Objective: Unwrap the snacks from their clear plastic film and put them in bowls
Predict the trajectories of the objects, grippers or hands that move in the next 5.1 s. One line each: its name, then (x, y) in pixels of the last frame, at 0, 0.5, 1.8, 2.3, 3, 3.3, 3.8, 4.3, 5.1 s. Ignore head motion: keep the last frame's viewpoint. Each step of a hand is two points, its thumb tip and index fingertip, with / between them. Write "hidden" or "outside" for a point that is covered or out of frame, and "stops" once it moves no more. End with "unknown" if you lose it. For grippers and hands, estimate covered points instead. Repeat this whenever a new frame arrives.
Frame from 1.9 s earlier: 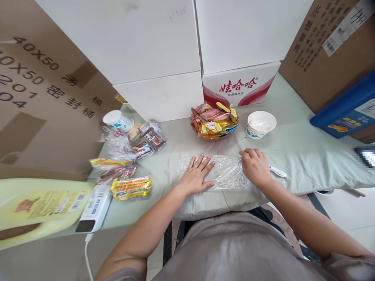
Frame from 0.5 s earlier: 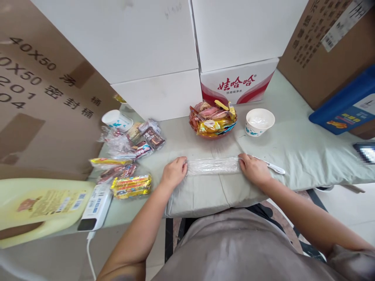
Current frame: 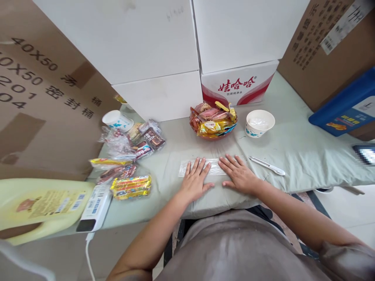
clear plastic film sheet: (214, 167) (222, 186) (210, 172) (217, 172) (214, 176) (209, 172) (212, 168) (224, 151) (254, 126)
left hand: (212, 182)/(210, 164) (217, 189)/(220, 182) (210, 183)/(213, 182) (210, 170)/(213, 169) (212, 172)/(216, 164) (201, 168)/(207, 155) (205, 169)/(205, 167) (201, 165)/(204, 162) (201, 166)/(204, 162)
right hand: (222, 184)/(219, 164) (246, 203)/(237, 197) (210, 162)/(208, 154) (224, 159)/(222, 152) (215, 188)/(212, 188) (207, 166)/(207, 164) (213, 155)/(215, 156) (230, 157)/(224, 158) (252, 125)/(252, 126)

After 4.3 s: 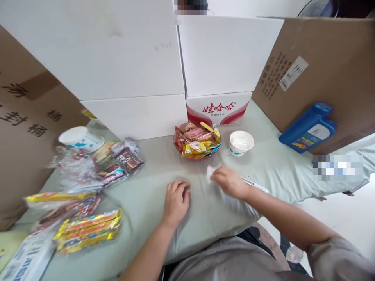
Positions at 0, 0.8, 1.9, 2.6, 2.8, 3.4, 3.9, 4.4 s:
clear plastic film sheet: (211, 173) (237, 145) hidden hidden hidden hidden hidden hidden
clear plastic film wrapper: hidden hidden (195, 180) (202, 190) (207, 189) (200, 193) (201, 183) (207, 179)
dark brown snack packets: (129, 160) (129, 160) (195, 180) (199, 193) (204, 192) (205, 195) (204, 193) (201, 198)
white utility knife: (257, 186) (257, 186) (240, 180) (231, 180) (228, 180) (249, 186) stops
left hand: (186, 189)/(190, 186) (185, 190)/(189, 185) (193, 191)/(190, 176) (197, 201)/(195, 188) (196, 198)/(196, 191) (183, 209)/(185, 205) (191, 202)/(189, 199) (191, 204)/(198, 199)
right hand: (217, 179)/(211, 180) (236, 145)/(235, 146) (244, 183)/(239, 179) (217, 195)/(205, 191) (237, 185)/(227, 181) (214, 183)/(212, 179) (216, 178)/(208, 178) (204, 209)/(203, 190)

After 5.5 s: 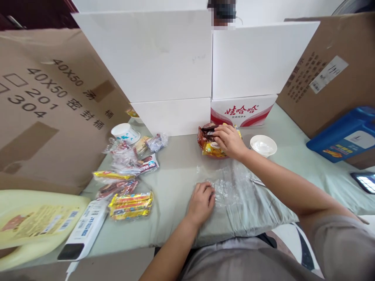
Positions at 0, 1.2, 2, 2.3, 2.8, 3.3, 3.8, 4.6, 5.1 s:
clear plastic film wrapper: (226, 186) (224, 212) (225, 204) (224, 204) (211, 206) (211, 209) (216, 196) (214, 190) (214, 190)
left hand: (212, 195)/(215, 191) (205, 207)/(209, 199) (208, 210)/(204, 186) (209, 209)/(204, 186) (179, 204)/(179, 195) (182, 221)/(182, 219) (184, 198)/(181, 192) (182, 187)/(183, 184) (181, 190)/(180, 181)
right hand: (214, 142)/(210, 138) (231, 191)/(225, 187) (231, 172)/(231, 171) (237, 173)/(233, 169) (249, 200)/(240, 188) (245, 228)/(238, 227) (244, 200)/(244, 186) (241, 181)/(241, 178) (241, 180)/(240, 175)

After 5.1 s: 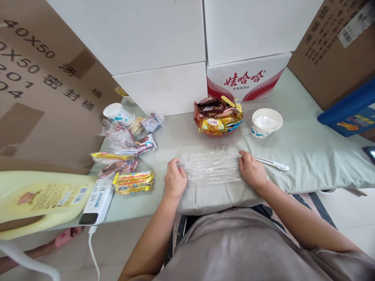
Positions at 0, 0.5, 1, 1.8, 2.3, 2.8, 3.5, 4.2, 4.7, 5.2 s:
clear plastic film wrapper: (212, 168) (219, 166) (214, 169) (211, 166) (212, 164) (215, 167) (222, 172) (212, 167) (216, 169) (222, 182)
left hand: (179, 169)/(178, 160) (211, 177)/(212, 162) (211, 180)/(210, 162) (181, 177)/(183, 176) (186, 162)/(184, 157) (205, 179)/(203, 165) (220, 198)/(226, 180) (212, 172)/(214, 170) (210, 168)/(215, 161) (216, 181)/(224, 165)
right hand: (240, 158)/(240, 153) (238, 153)/(236, 148) (220, 173)/(216, 159) (245, 169)/(241, 168) (236, 158)/(237, 152) (238, 194)/(232, 169) (231, 174)/(226, 170) (210, 160)/(208, 155) (224, 190)/(218, 175) (230, 200)/(225, 202)

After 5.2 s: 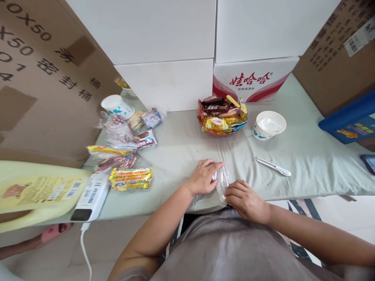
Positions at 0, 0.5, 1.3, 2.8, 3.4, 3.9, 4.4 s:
clear plastic film wrapper: (223, 182) (216, 176) (220, 169) hidden hidden hidden hidden
dark brown snack packets: (215, 106) (215, 106) (215, 106) (215, 106) (215, 106) (230, 110) (314, 99)
white paper bowl with teal print: (270, 125) (270, 125) (270, 125) (301, 117) (304, 75) stops
bowl heaped with snack packets: (222, 116) (222, 116) (222, 116) (222, 116) (222, 116) (236, 121) (307, 111)
left hand: (216, 181)/(226, 165) (215, 179)/(221, 159) (213, 170)/(213, 166) (209, 166)/(212, 163) stops
right hand: (230, 201)/(225, 202) (217, 173)/(215, 173) (228, 154)/(225, 154) (295, 124)/(295, 122) (264, 102)/(261, 100) (251, 127)/(250, 129) (307, 125)/(295, 131)

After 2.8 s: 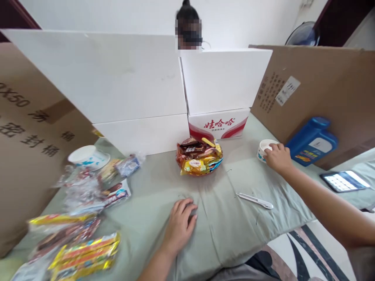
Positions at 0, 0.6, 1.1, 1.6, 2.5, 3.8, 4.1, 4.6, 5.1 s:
dark brown snack packets: (193, 148) (193, 148) (208, 151) (270, 137) hidden hidden hidden hidden hidden
white paper bowl with teal print: (267, 150) (257, 117) stops
bowl heaped with snack packets: (199, 157) (199, 157) (214, 161) (270, 146) (239, 133) stops
blue and red wrapped snack bundle: (129, 165) (129, 165) (129, 165) (129, 165) (129, 165) (136, 172) (121, 194) stops
white paper bowl with teal print: (88, 158) (88, 158) (88, 158) (88, 158) (88, 158) (88, 158) (88, 158) (81, 155) (72, 163)
left hand: (194, 214)/(198, 208) (194, 213)/(197, 209) (194, 214)/(197, 211) (193, 213)/(197, 211) (199, 220)/(198, 204) (135, 173)/(133, 174) (107, 180)/(107, 174) (92, 167)/(92, 161) (63, 163)/(41, 163)
right hand: (265, 155)/(265, 153) (236, 139)/(234, 137) (230, 162)/(229, 164) (274, 155)/(268, 161) (221, 174)/(219, 166) (204, 180)/(204, 171) stops

